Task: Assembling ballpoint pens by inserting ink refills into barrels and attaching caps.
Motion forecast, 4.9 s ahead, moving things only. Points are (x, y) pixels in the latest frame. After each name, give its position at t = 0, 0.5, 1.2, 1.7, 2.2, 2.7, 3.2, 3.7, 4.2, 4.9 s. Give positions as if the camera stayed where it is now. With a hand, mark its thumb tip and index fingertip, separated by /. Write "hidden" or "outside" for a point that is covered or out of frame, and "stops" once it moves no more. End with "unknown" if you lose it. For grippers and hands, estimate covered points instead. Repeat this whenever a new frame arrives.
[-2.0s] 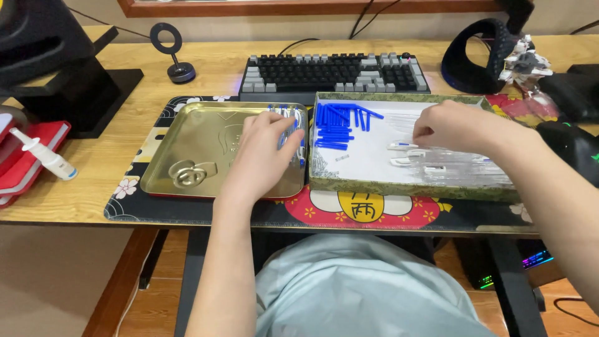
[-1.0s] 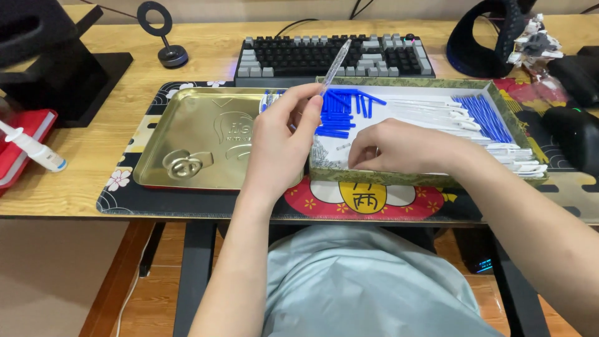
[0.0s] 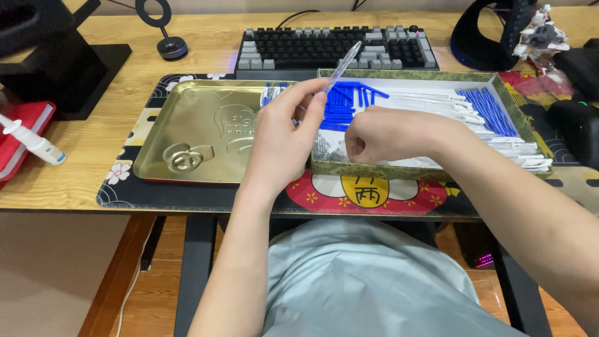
clear pen barrel with white clip: (337, 74) (290, 63) (333, 122) (335, 124) (337, 125) (324, 112) (317, 105) (319, 109) (318, 111) (320, 124)
thin blue ink refill: hidden hidden hidden hidden hidden hidden hidden hidden (473, 99) (366, 115)
left hand: (323, 94)/(331, 82) (288, 77)/(288, 62) (342, 123)/(355, 105) (342, 124)/(362, 106) (342, 127)/(365, 109) (338, 110)/(349, 83) (327, 105)/(338, 78) (330, 108)/(343, 82) (327, 110)/(343, 86) (343, 118)/(345, 120)
right hand: (357, 160)/(358, 158) (384, 135)/(385, 140) (386, 125)/(386, 128) (383, 115)/(386, 118) (372, 111)/(380, 118) (402, 80)/(402, 83) (449, 104)/(453, 101) (473, 96)/(488, 99) (463, 92)/(494, 100) (378, 120)/(379, 119)

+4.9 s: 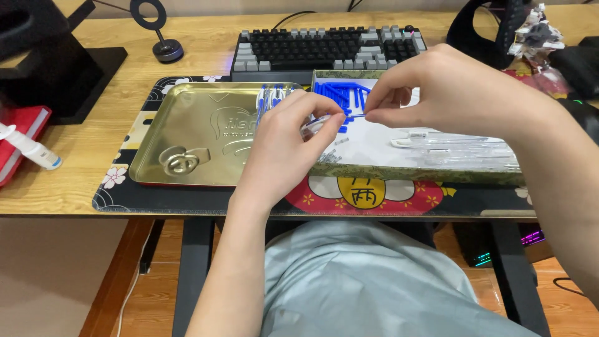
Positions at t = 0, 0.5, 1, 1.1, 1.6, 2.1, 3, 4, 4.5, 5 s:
clear pen barrel with white clip: (314, 124) (322, 125) (304, 117) (299, 116) (301, 122) (303, 122) (312, 123) (307, 126) (306, 125) (325, 125)
thin blue ink refill: (361, 115) (376, 111) (324, 107) (301, 115) hidden hidden hidden hidden hidden hidden
blue pen plunger cap: (372, 93) (372, 93) (372, 93) (372, 93) (365, 92) (361, 92) (359, 76) (363, 91) (357, 100) (374, 114)
left hand: (338, 118)/(340, 120) (345, 121)/(350, 124) (334, 107)/(335, 104) (327, 105)/(330, 105) (330, 112)/(331, 111) (329, 114)/(333, 113) (340, 114)/(343, 109) (343, 111)/(349, 111) (345, 115)/(352, 108) (346, 117)/(353, 109)
right hand: (373, 120)/(374, 119) (377, 121)/(360, 102) (380, 29)/(360, 37) (371, 41)/(366, 53) (358, 97)/(370, 110) (363, 104)/(366, 99) (353, 83)/(358, 79) (357, 102)/(350, 98) (367, 102)/(372, 92) (353, 116)/(351, 114)

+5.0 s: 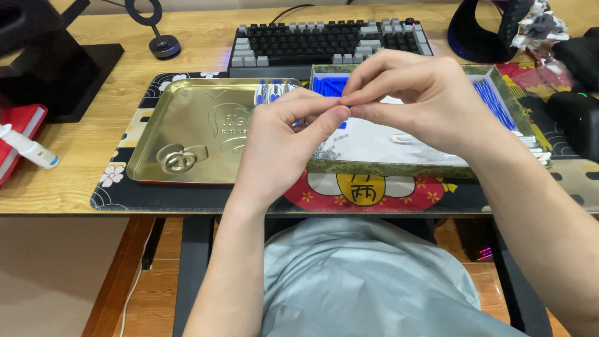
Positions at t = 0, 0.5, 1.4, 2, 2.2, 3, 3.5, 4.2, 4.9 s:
clear pen barrel with white clip: (326, 122) (344, 121) (360, 111) (276, 85) (212, 86) (193, 73) (193, 74) (174, 59) hidden
blue pen plunger cap: (372, 109) (388, 122) (328, 82) (294, 60) (219, 61) (179, 32) (147, 26) (73, 44) (125, 47)
left hand: (344, 113)/(351, 104) (350, 128)/(349, 119) (362, 119)/(363, 109) (273, 89)/(274, 93) (205, 88)/(209, 92) (178, 75)/(203, 86) (174, 67)/(186, 68) (146, 62)/(141, 43) (196, 64)/(198, 40)
right hand: (351, 112)/(349, 110) (396, 126)/(391, 122) (412, 83)/(405, 21) (437, 76)/(436, 41) (463, 65)/(462, 33) (449, 84)/(447, 61) (450, 85)/(448, 63) (377, 125)/(362, 107) (280, 74)/(275, 58)

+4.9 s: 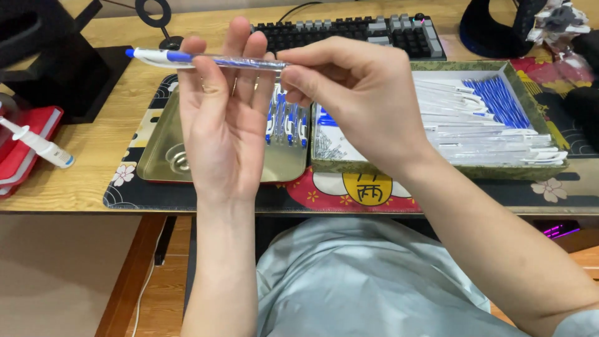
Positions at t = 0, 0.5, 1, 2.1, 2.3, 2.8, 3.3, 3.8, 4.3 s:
clear pen barrel with white clip: hidden (289, 87) (231, 113) (265, 113) stops
clear pen barrel with white clip: hidden hidden (458, 120) (458, 120) (459, 119) (365, 84) (256, 51) (227, 48) (233, 52)
blue pen plunger cap: (130, 53) (205, 85) hidden hidden hidden hidden hidden hidden hidden
left hand: (202, 66)/(204, 43) (253, 75)/(239, 47) (222, 115)/(227, 111) (258, 111)/(256, 104) (255, 106)/(254, 95) (344, 110)/(359, 95) (243, 61)/(248, 64) (182, 61)/(229, 56) (246, 76)/(219, 28)
right hand: (285, 75)/(280, 59) (351, 73)/(348, 80) (408, 41)/(390, 40) (434, 129)/(428, 121) (438, 122)/(428, 119) (392, 60)/(399, 40) (345, 149)/(340, 153) (342, 150)/(347, 161) (348, 147)/(355, 160)

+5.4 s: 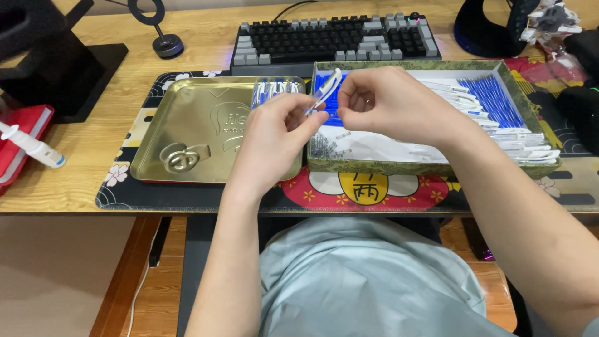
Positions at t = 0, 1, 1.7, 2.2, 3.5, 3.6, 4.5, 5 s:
clear pen barrel with white clip: (313, 106) (308, 104) (308, 110) (303, 104) (292, 101) (295, 109) (322, 122) (318, 116)
thin blue ink refill: hidden hidden hidden hidden (446, 62) (424, 74) (368, 115) (341, 106)
small metal spring: (335, 114) (341, 77) (339, 93) hidden hidden hidden hidden hidden
left hand: (320, 118)/(322, 104) (317, 106)/(324, 97) (324, 115)/(328, 99) (316, 109)/(321, 88) (305, 94)/(314, 77) (311, 101)/(324, 86) (348, 119)/(353, 123) (345, 112)/(344, 107)
right hand: (334, 119)/(343, 117) (347, 80)/(343, 80) (341, 89)/(342, 95) (433, 88)/(452, 106) (462, 65)/(448, 64) (426, 82)/(417, 78) (383, 116)/(374, 119) (348, 89)/(337, 75)

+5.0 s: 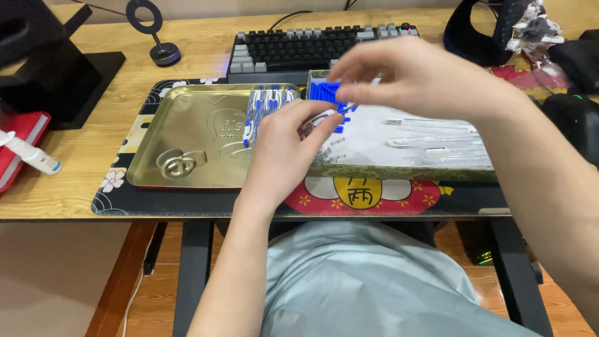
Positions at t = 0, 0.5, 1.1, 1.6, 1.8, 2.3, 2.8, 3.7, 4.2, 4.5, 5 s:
clear pen barrel with white clip: (314, 122) (275, 111) (285, 114) (316, 136) (325, 140) (338, 147) (334, 149) (340, 149) (343, 137) (300, 145) (324, 166)
blue pen plunger cap: (358, 103) (356, 105) (362, 109) (423, 100) (434, 108) (409, 114) (403, 124) (388, 128) (373, 117) (285, 93) hidden
left hand: (339, 118)/(339, 113) (294, 92)/(299, 92) (310, 100)/(307, 93) (347, 117)/(355, 114) (357, 123)/(368, 119) (371, 134)/(379, 132) (373, 133)/(381, 127) (380, 136)/(389, 131) (372, 130)/(370, 122) (284, 82)/(300, 122) (316, 102)/(308, 140)
right hand: (342, 96)/(332, 82) (360, 113)/(353, 107) (367, 113)/(367, 108) (413, 108)/(397, 102) (432, 107)/(412, 106) (409, 126)/(395, 109) (408, 117)/(420, 107) (395, 129)/(402, 124) (409, 116)/(395, 109) (403, 117)/(388, 119) (412, 115)/(394, 115)

